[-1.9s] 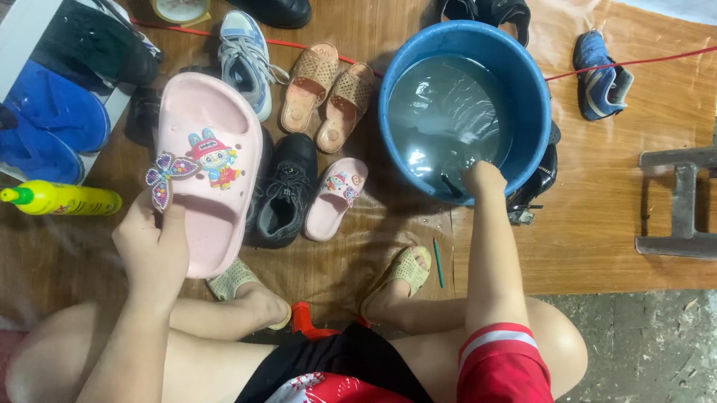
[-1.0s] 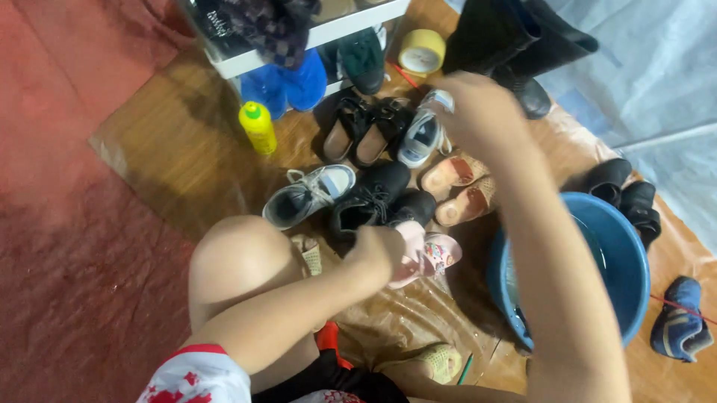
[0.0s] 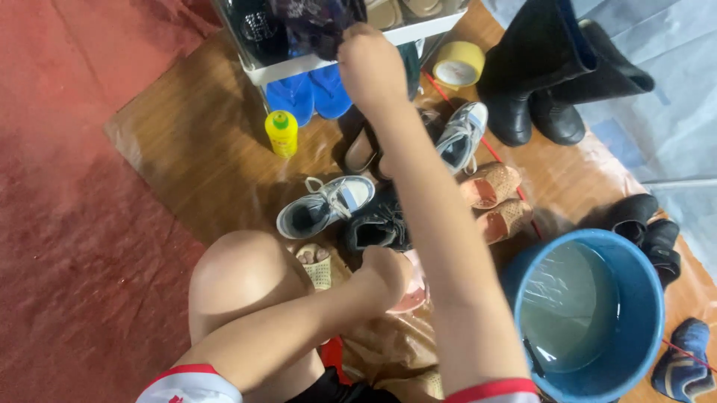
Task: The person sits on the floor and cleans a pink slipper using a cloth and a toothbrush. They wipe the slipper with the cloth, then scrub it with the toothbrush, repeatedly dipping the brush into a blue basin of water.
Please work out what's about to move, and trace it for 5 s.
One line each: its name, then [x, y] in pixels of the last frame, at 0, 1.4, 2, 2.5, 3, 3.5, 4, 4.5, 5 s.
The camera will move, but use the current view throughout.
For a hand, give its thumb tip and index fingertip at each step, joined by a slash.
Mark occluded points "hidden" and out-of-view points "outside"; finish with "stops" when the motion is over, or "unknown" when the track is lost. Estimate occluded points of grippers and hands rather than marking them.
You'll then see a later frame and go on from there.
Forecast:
pink slipper with cartoon and butterfly charms: [412, 282] [574, 328] [614, 356] [608, 392] [631, 372] [571, 362] [529, 246] [557, 266] [614, 301]
dark patterned cloth: [317, 25] outside outside outside outside outside outside outside outside
left hand: [423, 292]/[400, 283] [515, 356]/[525, 326] [556, 371]/[563, 321] [538, 373]/[558, 358] [571, 400]/[570, 338] [541, 351]/[549, 349] [504, 266]/[496, 242] [541, 277]/[521, 247] [584, 365]/[573, 311]
right hand: [354, 60]/[351, 56] [621, 394]/outside outside [590, 382]/outside outside outside outside/[476, 380] outside/[558, 398] [545, 367]/[568, 354]

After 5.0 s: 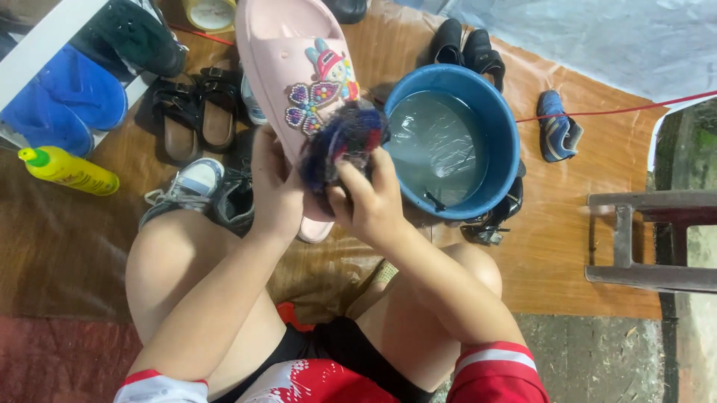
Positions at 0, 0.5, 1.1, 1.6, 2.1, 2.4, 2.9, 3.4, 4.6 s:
pink slipper with cartoon and butterfly charms: [300, 90] [325, 114] [338, 109] [404, 138] [356, 105] [313, 92] [239, 99] [31, 118] [99, 266]
dark patterned cloth: [342, 143] [341, 195] [370, 232] [481, 135] [385, 158] [308, 235] [344, 204] [398, 189] [369, 167]
left hand: [319, 155]/[295, 122] [304, 166]/[300, 113] [319, 162]/[313, 108] [370, 224]/[380, 178] [348, 192]/[342, 145] [295, 155]/[284, 105] [182, 104]/[203, 90] [31, 177]/[82, 128] [39, 302]/[72, 272]
right hand: [332, 184]/[334, 160] [333, 185]/[337, 181] [372, 221]/[357, 212] [495, 119]/[525, 94] [374, 180]/[373, 159] [323, 240]/[314, 236] [348, 213]/[332, 193] [413, 191]/[404, 170] [380, 161]/[375, 146]

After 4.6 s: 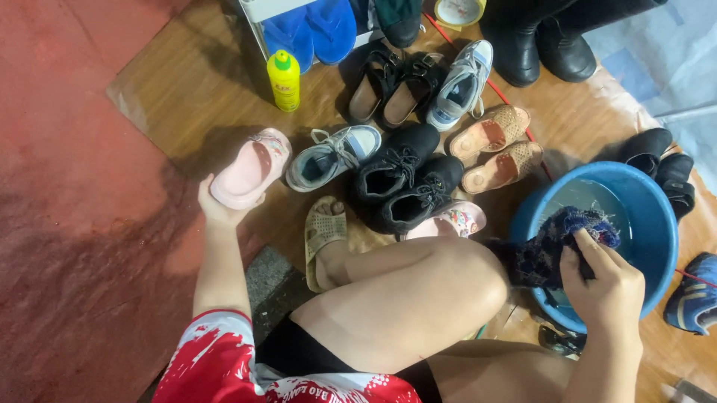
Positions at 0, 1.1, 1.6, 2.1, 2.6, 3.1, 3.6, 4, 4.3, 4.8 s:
pink slipper with cartoon and butterfly charms: [251, 168] [273, 156] stops
pink slipper with cartoon, butterfly and orange charms: [448, 223] [448, 223] [448, 223] [448, 223] [448, 223] [448, 223] [450, 233] [498, 229] [511, 190] [554, 189]
dark patterned cloth: [555, 246] [528, 233] [419, 47] hidden hidden hidden hidden hidden hidden hidden
black toothbrush: [554, 297] [554, 297] [554, 297] [554, 297] [554, 297] [551, 293] [549, 291] [592, 292] [597, 286] [667, 303]
left hand: [209, 174]/[236, 163] [450, 251]/[442, 156] [357, 8]/[345, 7] unknown
right hand: [572, 250]/[577, 234] [537, 234]/[557, 199] [587, 249]/[575, 234] [648, 288]/[656, 268] [593, 301]/[603, 290] [546, 284]/[545, 291] [563, 304]/[558, 304] [603, 301]/[603, 312] [606, 306]/[607, 318] [662, 314]/[661, 312]

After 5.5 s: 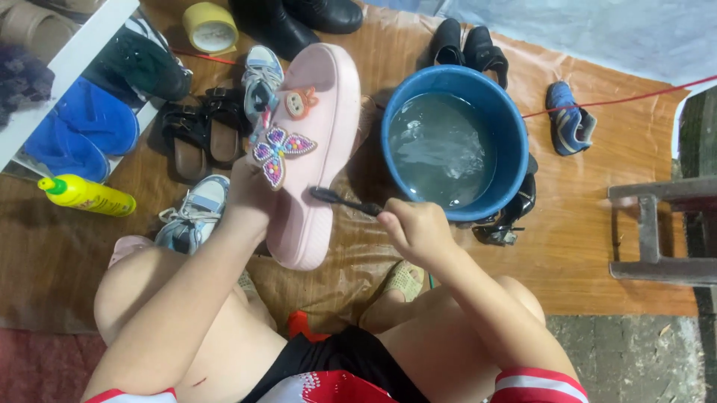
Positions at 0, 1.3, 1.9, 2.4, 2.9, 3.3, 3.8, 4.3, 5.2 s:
pink slipper with cartoon, butterfly and orange charms: [308, 154] [277, 133] [257, 136] [286, 138] [334, 158] [337, 172] [329, 175] [333, 179] [325, 204]
black toothbrush: [350, 203] [349, 215] [339, 234] [346, 254] [371, 225] [399, 199] [414, 150] [369, 223] [416, 214]
left hand: [247, 127]/[270, 136] [242, 146]/[260, 140] [241, 142]/[256, 146] [258, 152]/[274, 154] [294, 165]/[307, 168] [306, 179]/[319, 172] [295, 178]/[305, 183] [316, 169]/[319, 181] [312, 187]/[318, 167]
right hand: [384, 215]/[390, 225] [376, 230]/[382, 238] [361, 239]/[377, 236] [375, 251]/[390, 243] [398, 226]/[410, 227] [425, 206]/[431, 213] [441, 168]/[442, 196] [401, 221]/[419, 219] [439, 208]/[447, 211]

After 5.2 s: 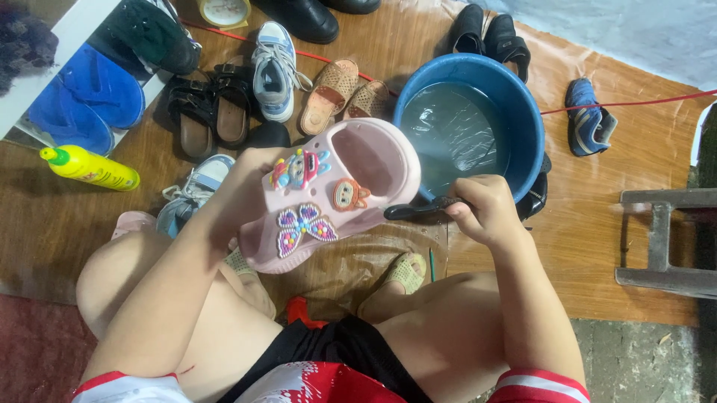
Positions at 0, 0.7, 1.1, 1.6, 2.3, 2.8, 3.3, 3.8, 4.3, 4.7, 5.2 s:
pink slipper with cartoon, butterfly and orange charms: [330, 193] [315, 212] [329, 175] [330, 152] [329, 155] [323, 142] [326, 149] [325, 140] [319, 131] [311, 126] [320, 134]
black toothbrush: [423, 208] [438, 172] [447, 150] [406, 137] [402, 138] [359, 165] [397, 133] [359, 155] [360, 168] [354, 185] [344, 186]
left hand: [317, 174]/[325, 153] [301, 197]/[317, 173] [290, 170]/[290, 129] [306, 166]/[272, 133] [290, 156]/[291, 140] [285, 147]/[285, 128] [289, 148]/[290, 129] [297, 144]/[286, 126] [295, 151]/[269, 129] [295, 156]/[261, 126] [304, 161]/[269, 130]
right hand: [448, 204]/[456, 207] [460, 195]/[469, 201] [462, 166]/[462, 198] [413, 184]/[402, 216] [411, 184]/[396, 215] [373, 211]/[370, 221] [404, 186]/[400, 201] [383, 193]/[387, 204] [384, 200]/[390, 206] [384, 212]/[391, 219] [380, 218]/[386, 223]

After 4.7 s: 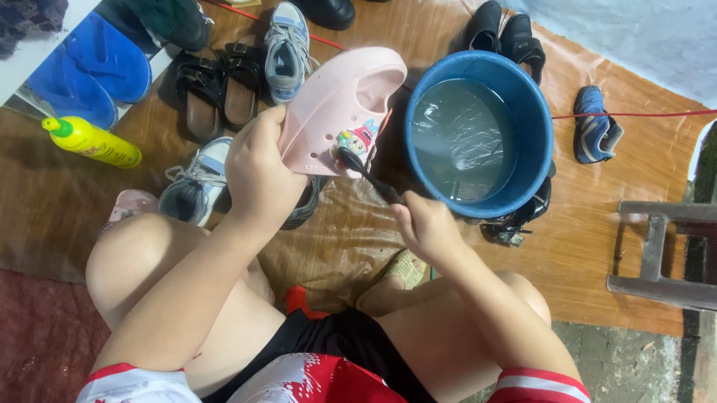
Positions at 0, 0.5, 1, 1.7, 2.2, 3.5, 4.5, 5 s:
pink slipper with cartoon, butterfly and orange charms: [339, 114] [347, 124] [342, 115] [339, 113] [343, 115] [340, 117] [357, 134] [350, 130]
black toothbrush: [371, 178] [362, 178] [365, 185] [381, 190] [385, 186] [379, 185] [397, 197] [398, 182]
left hand: [320, 145]/[290, 110] [327, 150]/[298, 115] [327, 154]/[289, 109] [326, 152]/[287, 106] [325, 149]/[289, 108] [316, 137]/[286, 109] [332, 159]/[308, 112] [324, 150]/[306, 109]
right hand: [401, 207]/[406, 215] [397, 213]/[402, 218] [402, 212]/[407, 218] [421, 208]/[430, 217] [425, 205]/[435, 216] [417, 210]/[430, 219] [431, 210]/[440, 217] [427, 211]/[431, 223]

